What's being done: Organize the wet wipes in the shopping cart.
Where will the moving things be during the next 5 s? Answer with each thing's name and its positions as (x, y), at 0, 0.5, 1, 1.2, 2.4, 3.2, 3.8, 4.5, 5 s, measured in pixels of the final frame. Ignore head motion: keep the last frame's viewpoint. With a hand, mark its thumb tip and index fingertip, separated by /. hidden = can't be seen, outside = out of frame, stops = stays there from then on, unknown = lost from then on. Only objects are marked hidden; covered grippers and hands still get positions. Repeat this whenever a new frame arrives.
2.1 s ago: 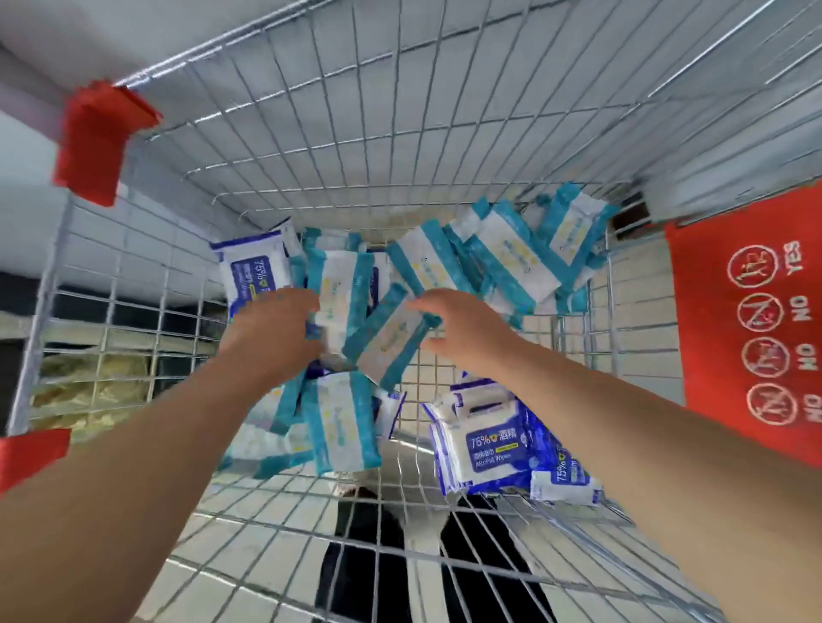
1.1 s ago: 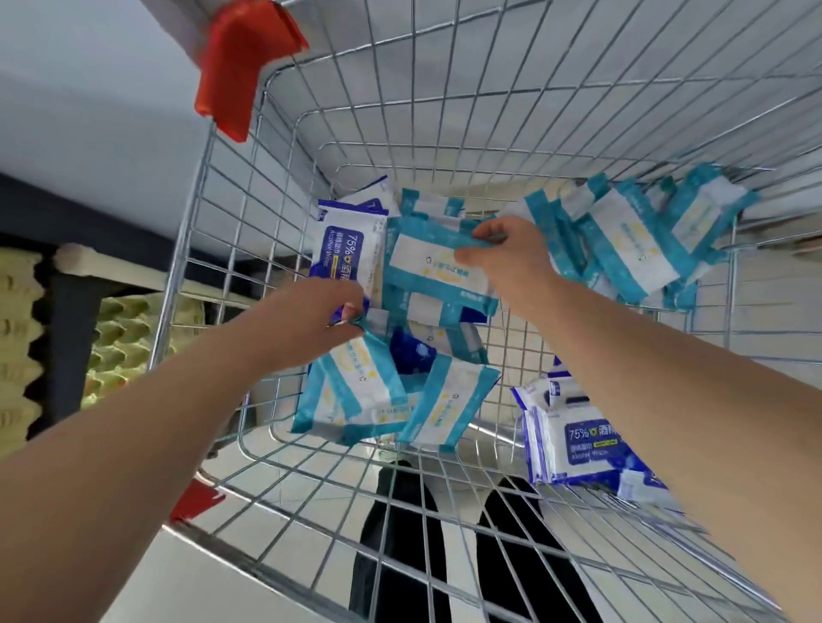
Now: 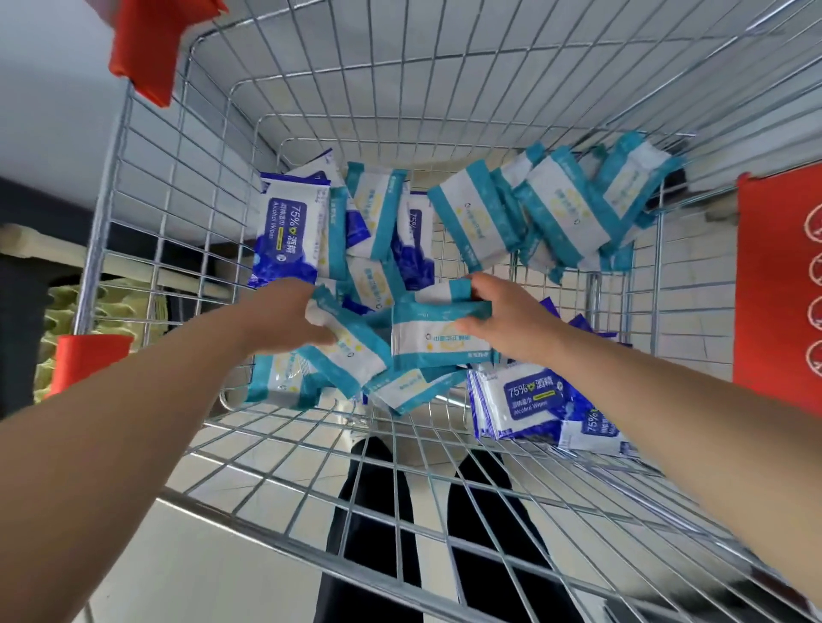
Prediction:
teal wet wipes pack: (439, 334) (413, 366) (420, 318) (462, 251) (626, 165) (633, 167) (634, 164) (632, 171) (632, 171)
teal wet wipes pack: (344, 347) (330, 347) (319, 313) (326, 247) (521, 212) (499, 240) (505, 232) (503, 209) (503, 209)
blue alcohol wipes pack: (288, 233) (288, 233) (288, 233) (288, 233) (288, 233) (288, 233) (288, 233) (288, 233) (293, 255)
left hand: (339, 339)/(337, 311) (330, 347)/(323, 322) (313, 310)/(307, 301) (318, 250)/(315, 243) (527, 186)/(471, 182) (507, 275)/(464, 225) (480, 252)/(461, 203) (363, 192)/(356, 166) (291, 249)/(293, 179)
right hand: (459, 321)/(453, 300) (422, 387)/(420, 309) (425, 334)/(431, 300) (457, 273)/(471, 235) (620, 185)/(638, 171) (592, 238)/(622, 184) (601, 241)/(632, 177) (506, 205)/(508, 170) (356, 226)/(356, 205)

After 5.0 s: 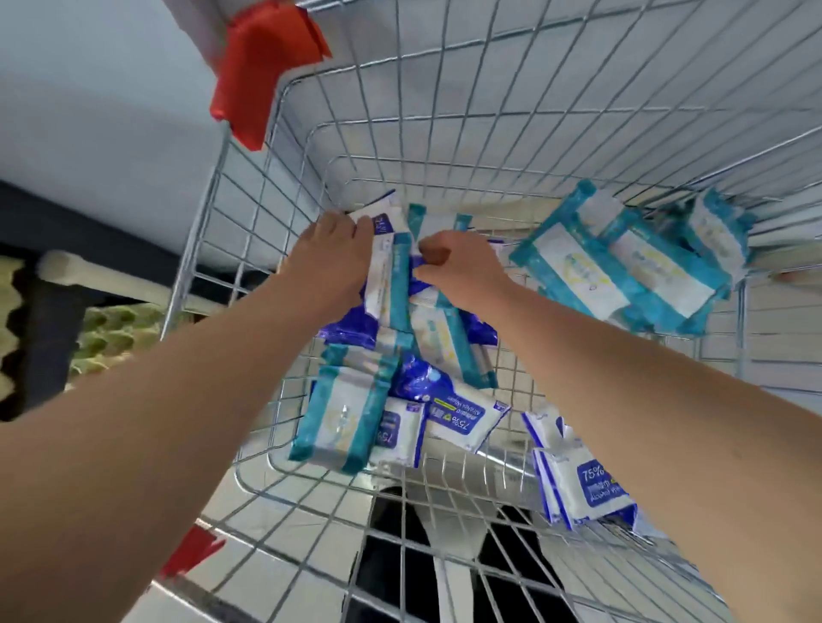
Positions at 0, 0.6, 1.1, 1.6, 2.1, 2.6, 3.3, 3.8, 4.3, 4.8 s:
blue alcohol wipes pack: (353, 302) (373, 294) (395, 298) (409, 305) (396, 303) (474, 354) (619, 480) (610, 475) stops
blue alcohol wipes pack: (383, 216) (464, 265) (493, 270) (487, 260) (490, 281) (551, 308) (685, 493) stops
teal wet wipes pack: (437, 229) (437, 229) (437, 229) (437, 229) (437, 229) (437, 229) (437, 229) (437, 229) (448, 243) (436, 311)
teal wet wipes pack: (340, 415) (340, 415) (340, 415) (340, 415) (340, 415) (340, 415) (340, 415) (340, 415) (341, 421) (358, 392)
left hand: (349, 294)/(357, 221) (376, 266)/(373, 248) (386, 268)/(390, 254) (406, 287)/(398, 255) (386, 279)/(370, 260) (468, 330)/(455, 309) (616, 452)/(581, 377) (420, 357)/(413, 316) (359, 398)/(366, 353) (373, 348)/(386, 304)
right hand: (420, 274)/(418, 251) (484, 296)/(486, 293) (505, 310)/(514, 296) (497, 301)/(501, 275) (517, 315)/(519, 321) (618, 329)/(603, 331) (713, 458)/(686, 434) (548, 294)/(537, 277) (476, 264)/(471, 243) (448, 333)/(452, 326)

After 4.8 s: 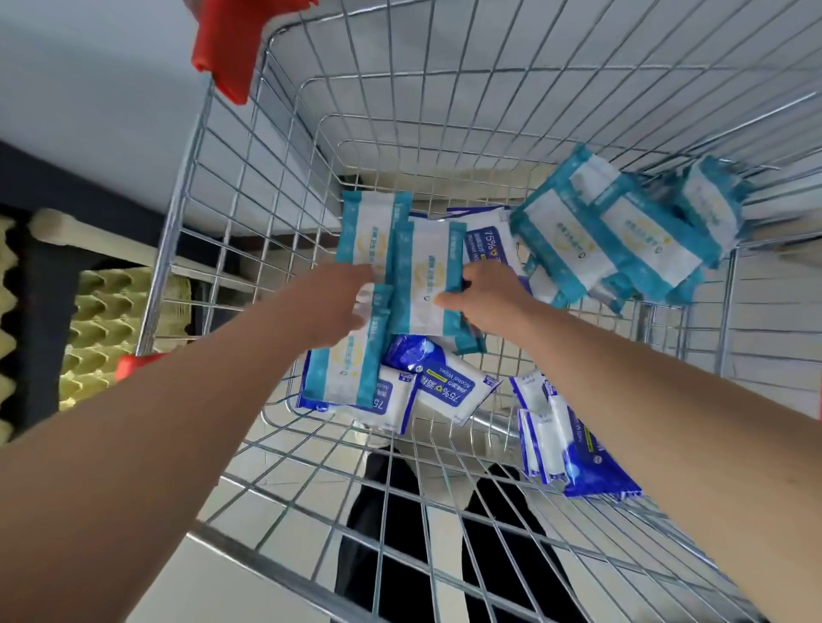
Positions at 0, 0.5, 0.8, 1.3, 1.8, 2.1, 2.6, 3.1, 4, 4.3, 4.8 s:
teal wet wipes pack: (428, 276) (525, 231) (726, 221) (711, 202) (715, 199) stops
teal wet wipes pack: (349, 353) (410, 279) (604, 249) (628, 181) stops
blue alcohol wipes pack: hidden hidden hidden (401, 245) (401, 245) (401, 245) (401, 245) (394, 299) (390, 262) (370, 260) (376, 257)
blue alcohol wipes pack: (488, 244) (488, 244) (488, 244) (488, 244) (488, 244) (488, 244) (467, 261) (451, 260) (457, 276) (435, 266) (488, 239)
teal wet wipes pack: (372, 231) (372, 231) (372, 231) (372, 231) (372, 231) (372, 231) (373, 213) (384, 254) (367, 200) (360, 187) (395, 205)
left hand: (365, 312)/(378, 268) (407, 223)/(393, 172) (583, 191)/(553, 160) (594, 188)/(562, 191) (602, 191)/(560, 209) (515, 198)/(484, 202) (396, 250)/(387, 238) (378, 279)/(352, 248) (384, 279)/(342, 226) (359, 271)/(336, 217) (357, 277)/(337, 265)
right hand: (439, 299)/(444, 292) (559, 240)/(556, 259) (743, 252)/(722, 244) (717, 246)/(704, 265) (711, 227)/(708, 243) (630, 228)/(636, 230) (471, 272)/(488, 264) (441, 274)/(473, 256) (462, 303)/(464, 285) (449, 287)/(455, 282) (495, 265)/(496, 248)

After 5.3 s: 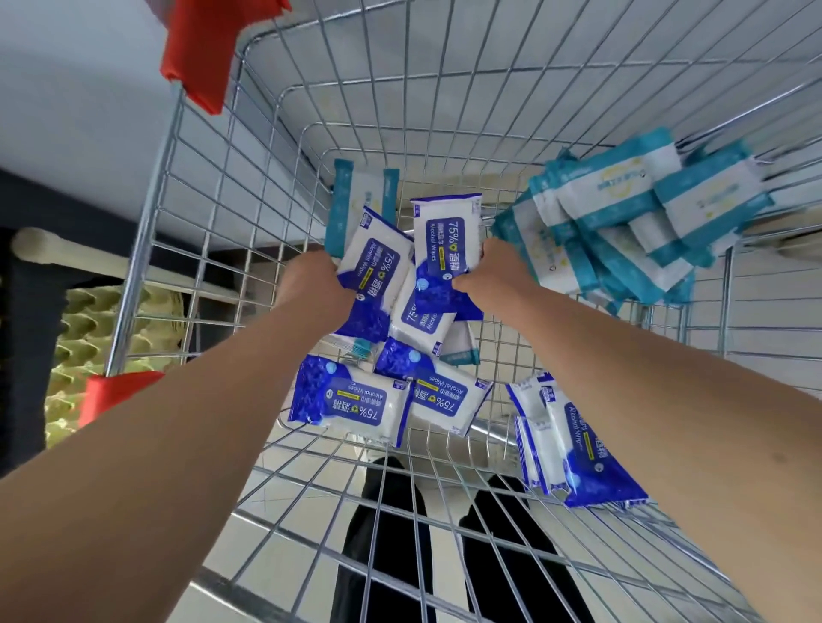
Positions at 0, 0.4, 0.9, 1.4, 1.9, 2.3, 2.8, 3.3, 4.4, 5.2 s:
blue alcohol wipes pack: (374, 274) (388, 259) (558, 407) (582, 442) (583, 443) (579, 458) (579, 458) (579, 458) hidden hidden
blue alcohol wipes pack: (447, 253) (483, 225) (736, 397) (724, 451) (771, 493) (731, 500) (731, 500) (731, 500) hidden hidden
blue alcohol wipes pack: (349, 401) (349, 401) (349, 401) (349, 401) (349, 401) (349, 401) (353, 409) (480, 349) (609, 470) (609, 470)
blue alcohol wipes pack: (437, 388) (437, 388) (437, 388) (437, 388) (437, 388) (437, 388) (431, 397) (571, 319) (694, 481) (694, 481)
teal wet wipes pack: hidden hidden (361, 281) (361, 281) (361, 281) (361, 281) (361, 281) (361, 281) (361, 281) (342, 237)
teal wet wipes pack: hidden hidden (424, 331) (424, 331) (424, 331) (424, 331) (424, 331) (424, 331) (424, 331) (453, 224)
left hand: (350, 287)/(340, 284) (373, 274)/(350, 235) (555, 416)/(557, 363) (608, 451)/(587, 357) (615, 420)/(602, 373) (387, 340)/(393, 305) (352, 393)/(355, 370) (481, 336)/(477, 310) (420, 304)/(409, 302) (336, 235)/(326, 232)
right hand: (453, 282)/(466, 261) (489, 263)/(495, 240) (736, 427)/(726, 396) (711, 479)/(693, 399) (692, 459)/(688, 408) (518, 342)/(504, 313) (436, 384)/(438, 375) (582, 318)/(595, 319) (537, 300)/(527, 278) (462, 235)/(467, 232)

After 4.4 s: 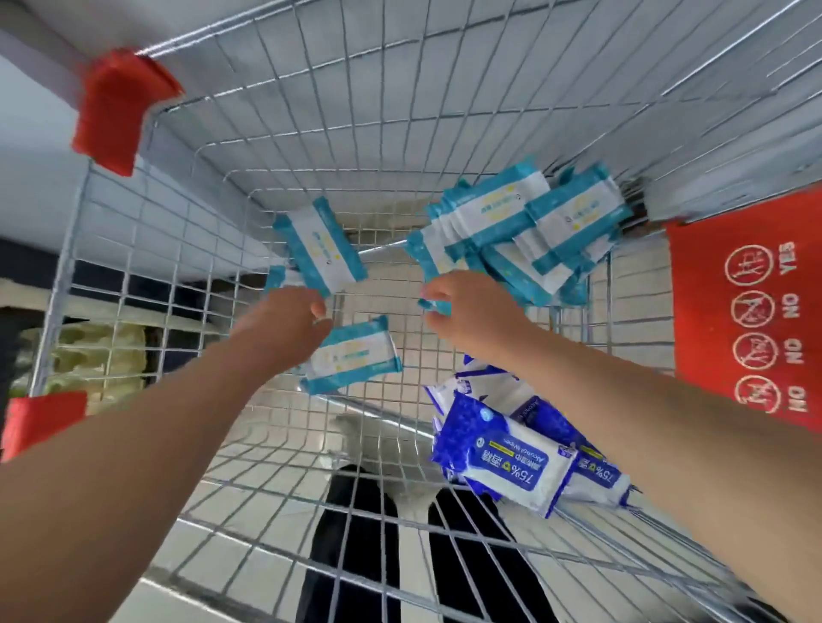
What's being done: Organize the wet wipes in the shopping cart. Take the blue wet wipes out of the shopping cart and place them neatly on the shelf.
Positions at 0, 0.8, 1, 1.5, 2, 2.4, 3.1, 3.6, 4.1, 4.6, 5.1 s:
blue alcohol wipes pack: (505, 453) (505, 453) (505, 453) (505, 453) (505, 453) (505, 453) (506, 457) (496, 455) (519, 454) (484, 446) (448, 393)
blue alcohol wipes pack: (584, 465) (584, 465) (584, 465) (584, 465) (584, 465) (584, 465) (576, 451) (580, 434) (582, 434) (579, 442) (632, 346)
teal wet wipes pack: (320, 247) (320, 247) (296, 254) (326, 258) (527, 210) (554, 206) (565, 217) stops
teal wet wipes pack: (285, 279) (259, 266) (261, 240) hidden hidden hidden hidden hidden hidden hidden hidden
teal wet wipes pack: (349, 356) (362, 248) (345, 230) (374, 235) (611, 200) (616, 206) (622, 215) stops
left hand: (332, 320)/(324, 320) (255, 266)/(247, 263) (270, 248)/(264, 243) (336, 263)/(322, 247) (522, 227)/(515, 222) (540, 216)/(511, 246) (488, 436)/(489, 398) (495, 450)/(488, 416) (513, 437)/(512, 403) (482, 435)/(478, 410) (443, 383)/(445, 346)
right hand: (426, 310)/(421, 291) (371, 258)/(377, 254) (360, 242)/(363, 237) (391, 254)/(383, 253) (598, 224)/(597, 219) (597, 235)/(606, 219) (579, 441)/(573, 409) (590, 420)/(597, 409) (594, 444)/(619, 440) (590, 455)/(621, 448) (658, 356)/(678, 350)

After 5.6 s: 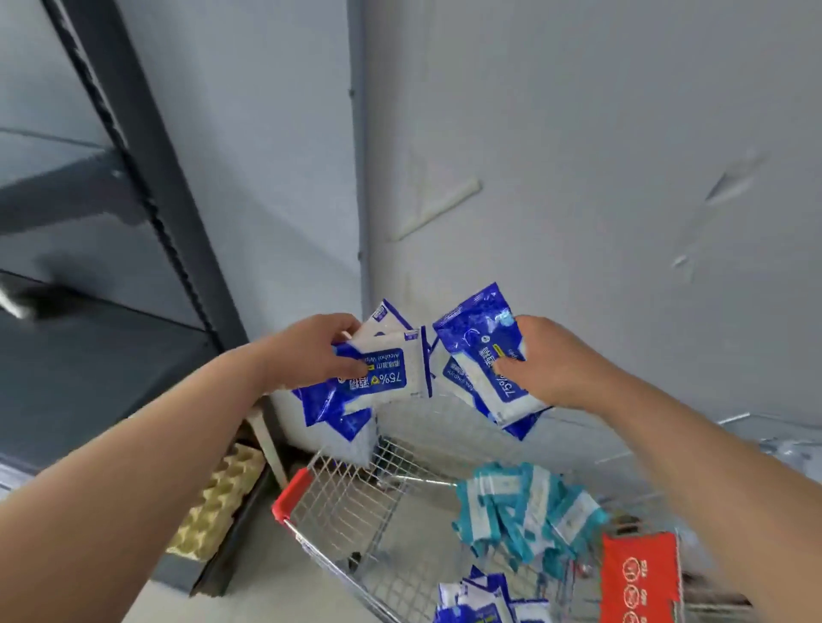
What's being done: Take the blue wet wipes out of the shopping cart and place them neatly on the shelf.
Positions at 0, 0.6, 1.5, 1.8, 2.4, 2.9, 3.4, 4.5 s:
blue alcohol wipes pack: (375, 370) outside outside outside outside outside outside outside
blue alcohol wipes pack: (492, 356) outside outside outside outside stops
left hand: (368, 369)/(370, 343) outside outside outside outside outside outside outside
right hand: (495, 359)/(504, 359) outside outside outside outside outside outside outside

